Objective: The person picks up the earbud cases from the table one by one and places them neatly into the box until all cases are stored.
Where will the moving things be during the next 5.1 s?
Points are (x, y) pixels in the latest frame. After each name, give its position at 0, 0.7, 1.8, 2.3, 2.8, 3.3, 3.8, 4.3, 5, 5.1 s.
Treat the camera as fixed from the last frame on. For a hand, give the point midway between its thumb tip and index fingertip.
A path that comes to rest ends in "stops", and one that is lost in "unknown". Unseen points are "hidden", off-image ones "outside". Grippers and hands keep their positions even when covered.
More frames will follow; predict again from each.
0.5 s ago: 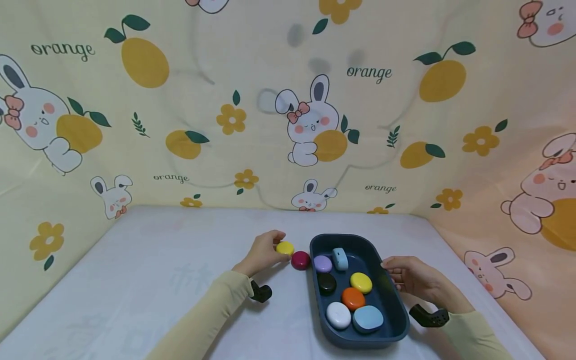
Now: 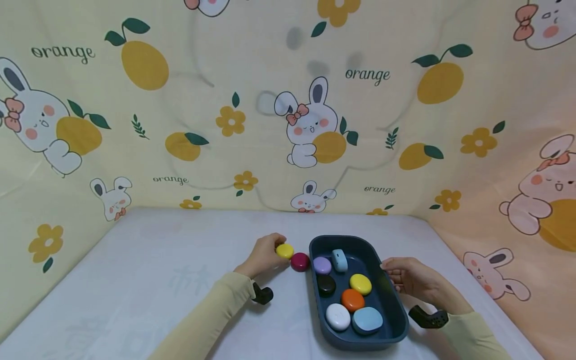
round yellow earbud case: (284, 251) (284, 254) (309, 247) (331, 261) (339, 267) (340, 269) (341, 275) (345, 278) stops
left hand: (293, 251) (292, 253) (318, 246) (341, 259) (349, 266) (349, 268) (351, 267) (330, 247) (319, 246) (317, 246)

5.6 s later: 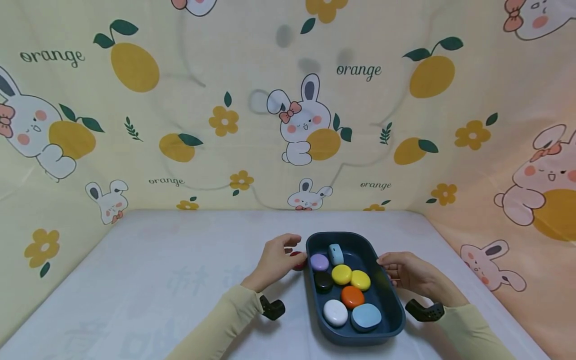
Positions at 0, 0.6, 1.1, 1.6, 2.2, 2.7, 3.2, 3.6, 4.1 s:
round magenta earbud case: (298, 260) (298, 260) (297, 260) (297, 260) (297, 261) (297, 259) (295, 251) (293, 241) (311, 247)
left hand: (309, 246) (305, 251) (305, 254) (305, 258) (306, 261) (305, 258) (304, 250) (303, 240) (320, 247)

